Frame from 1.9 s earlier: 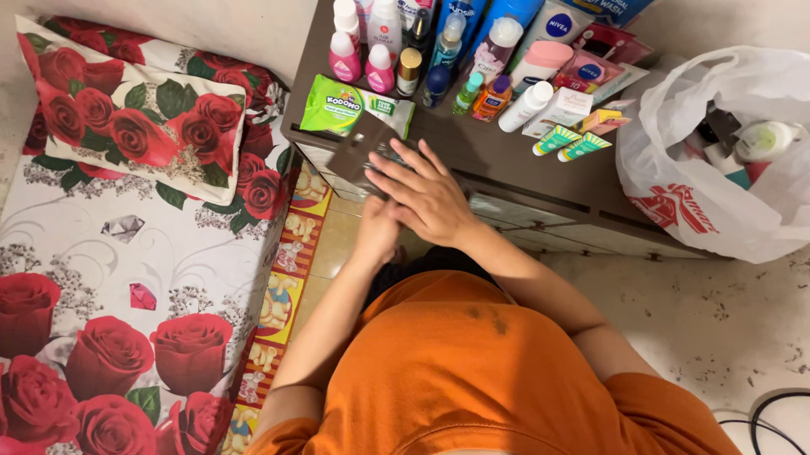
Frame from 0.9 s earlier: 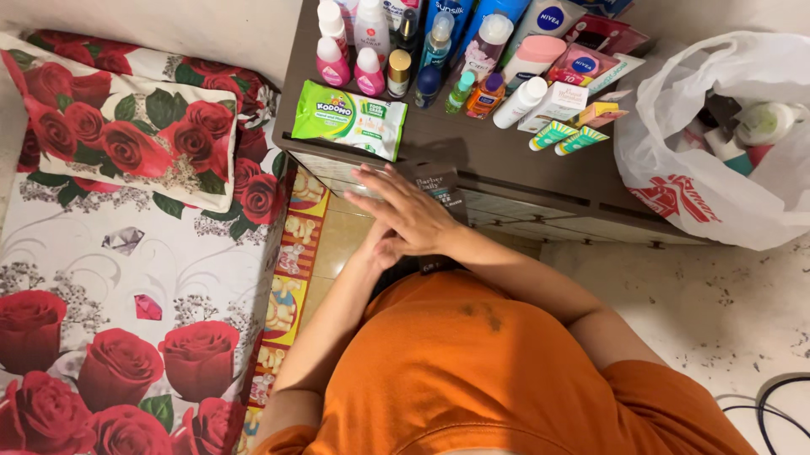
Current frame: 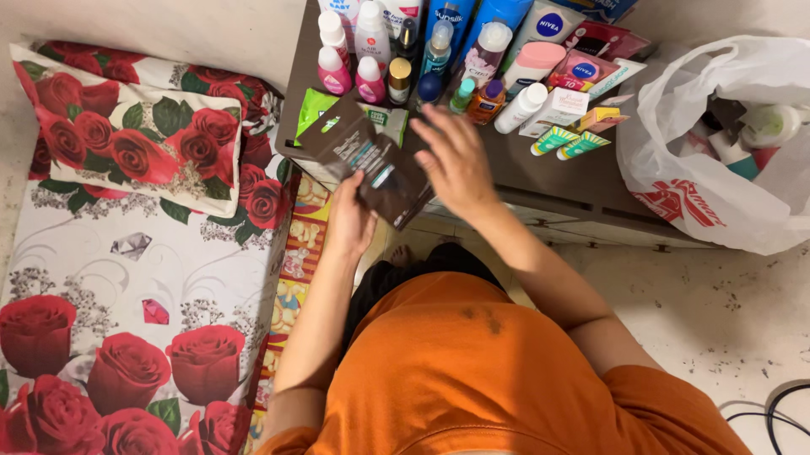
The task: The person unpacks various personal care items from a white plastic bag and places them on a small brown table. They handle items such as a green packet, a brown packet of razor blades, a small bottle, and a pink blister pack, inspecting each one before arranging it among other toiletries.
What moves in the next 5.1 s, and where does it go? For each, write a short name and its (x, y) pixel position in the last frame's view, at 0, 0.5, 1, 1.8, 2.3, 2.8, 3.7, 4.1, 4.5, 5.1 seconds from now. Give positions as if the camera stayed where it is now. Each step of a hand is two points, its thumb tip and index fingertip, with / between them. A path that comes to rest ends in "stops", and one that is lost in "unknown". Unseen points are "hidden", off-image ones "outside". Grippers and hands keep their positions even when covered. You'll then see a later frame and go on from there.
brown razor packet: (370, 164) (342, 138) (348, 135) (341, 134) stops
brown Barber Daily razor packet: hidden hidden hidden hidden hidden hidden outside (675, 107) (519, 116) (481, 169)
left hand: (358, 178)/(374, 166) (327, 149)/(346, 139) (331, 145)/(336, 158) (425, 164)/(435, 173) (603, 210)/(615, 191) (654, 209)/(666, 180) (775, 206)/(799, 177) (641, 136)/(642, 129) (535, 153)/(537, 147) (473, 214)/(479, 212)
right hand: (417, 153)/(415, 118) (409, 154)/(408, 139) (391, 143)/(396, 140) (492, 160)/(491, 151) (722, 186)/(727, 176) (704, 164)/(720, 152) outside (699, 217)/(688, 207) (619, 179)/(614, 170) (572, 128)/(568, 139)

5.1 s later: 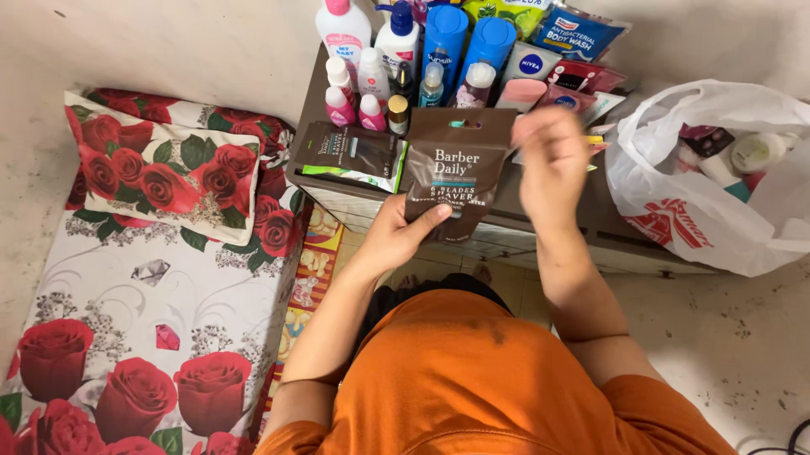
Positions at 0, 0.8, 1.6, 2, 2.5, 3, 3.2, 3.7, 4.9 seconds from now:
brown Barber Daily razor packet: (454, 171) (387, 174) (336, 155) (355, 154) (314, 161) (365, 172) (370, 170) (406, 158) (351, 202)
left hand: (447, 212)/(454, 211) (380, 191)/(398, 187) (308, 170)/(351, 157) (357, 180)/(390, 165) (295, 179)/(333, 164) (361, 194)/(383, 180) (357, 190)/(382, 181) (370, 185)/(382, 174) (333, 200)/(351, 197)
right hand: (527, 128)/(526, 138) (393, 205)/(397, 151) (465, 160)/(477, 179) (361, 218)/(354, 165) (427, 187)/(426, 155) (392, 200)/(395, 141) (412, 186)/(411, 162) (429, 171)/(430, 177) (420, 222)/(408, 176)

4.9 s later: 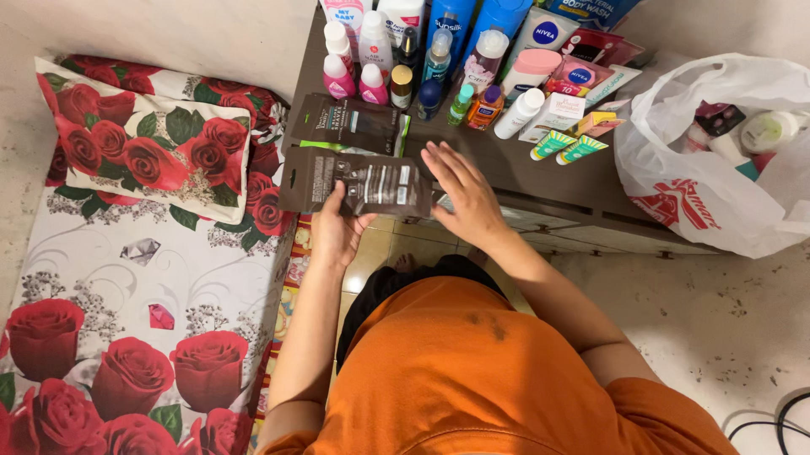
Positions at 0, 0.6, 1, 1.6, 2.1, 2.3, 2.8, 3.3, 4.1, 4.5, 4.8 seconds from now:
brown Barber Daily razor packet: (357, 183) (383, 166) (382, 183) (389, 199) (400, 195) (396, 167) (352, 167) (351, 170) (355, 140) (360, 124) (365, 116)
left hand: (339, 181)/(356, 179) (402, 197)/(401, 188) (341, 165)/(338, 154) (342, 178)/(327, 145) (292, 161)/(298, 154) (357, 186)/(360, 180) (348, 174)/(350, 165) (338, 172)/(356, 166) (327, 140)/(348, 135) (337, 127)/(356, 119) (340, 116)/(364, 107)
right hand: (430, 204)/(420, 156) (424, 188)/(417, 172) (430, 198)/(420, 181) (433, 203)/(427, 196) (442, 197)/(435, 188) (439, 184)/(429, 171) (447, 176)/(440, 156) (395, 206)/(385, 164) (440, 118)/(431, 115) (433, 119)/(424, 111) (433, 103)/(421, 102)

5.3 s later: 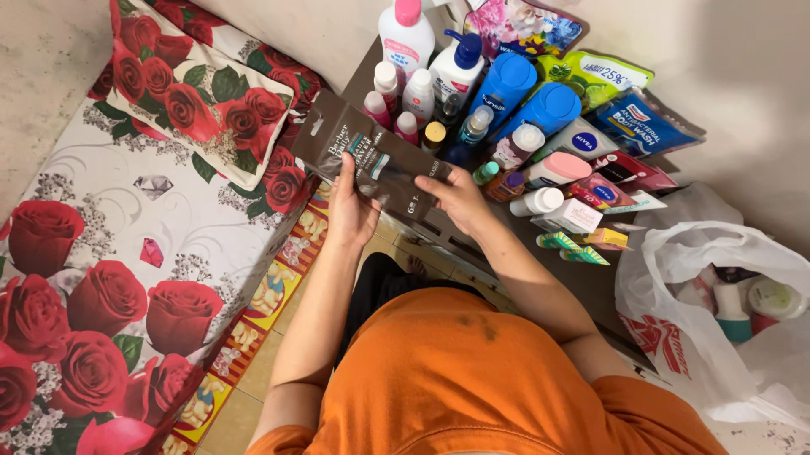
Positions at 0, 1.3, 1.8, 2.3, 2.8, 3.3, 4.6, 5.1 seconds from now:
brown Barber Daily razor packet: (371, 159) (361, 163) (364, 145) (323, 128) (346, 148) (355, 147) (359, 136) (359, 136)
left hand: (344, 156)/(368, 151) (333, 162)/(359, 153) (352, 138)/(374, 139) (289, 116)/(316, 112) (323, 142)/(335, 149) (333, 150)/(336, 163) (457, 201)/(465, 206) (587, 325)/(624, 304)
right hand: (424, 179)/(417, 171) (409, 183)/(407, 163) (401, 147)/(398, 126) (398, 191)/(404, 157) (390, 168)/(389, 164) (397, 164)/(402, 170) (586, 310)/(600, 290) (625, 315)/(631, 306)

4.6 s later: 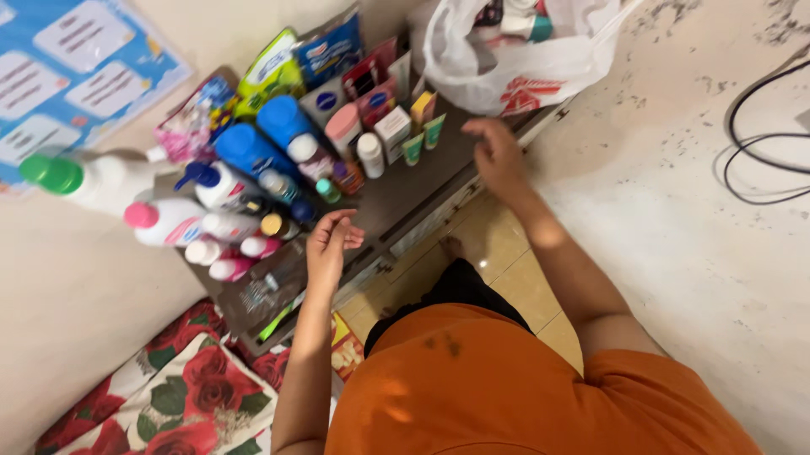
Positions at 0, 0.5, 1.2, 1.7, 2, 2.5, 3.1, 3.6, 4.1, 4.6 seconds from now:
white bottle with teal cap: (526, 25) (526, 25) (526, 25) (526, 25) (529, 31) (535, 42) (527, 48) (542, 30) stops
left hand: (344, 219)/(353, 213) (496, 150)/(489, 112) (500, 123)/(500, 103) (505, 112)/(500, 81) (507, 113)/(499, 81) (517, 117)/(516, 84) (512, 124)/(511, 97) (511, 125)/(509, 119) (504, 116)/(501, 107) (502, 115)/(494, 107)
right hand: (483, 146)/(468, 128) (506, 111)/(501, 103) (508, 87)/(499, 71) (500, 24)/(499, 3) (514, 23)/outside (538, 62)/(530, 38) (523, 66)/(513, 53) (549, 104)/(548, 89) (544, 89)/(545, 81) (492, 80)/(486, 69)

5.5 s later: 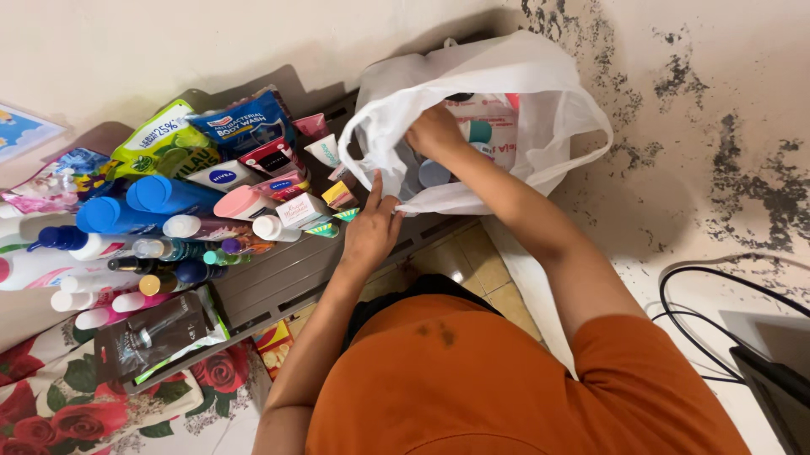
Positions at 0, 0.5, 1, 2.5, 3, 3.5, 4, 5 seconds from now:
small pink-label bottle with gold cap: hidden (421, 189) (340, 238) (98, 411) (138, 379) (171, 352) (169, 385) (206, 346)
left hand: (401, 214)/(393, 207) (422, 198)/(426, 174) (365, 255)/(335, 203) (48, 423)/(96, 391) (196, 373)/(216, 336) (186, 380)/(196, 352) (128, 387)/(158, 361) (256, 404)/(215, 365)
right hand: (405, 126)/(401, 113) (425, 170)/(421, 160) (329, 256)/(295, 194) (195, 365)/(225, 374) (174, 447)/(145, 424) (176, 415)/(141, 392) (202, 389)/(182, 375) (235, 358)/(220, 334)

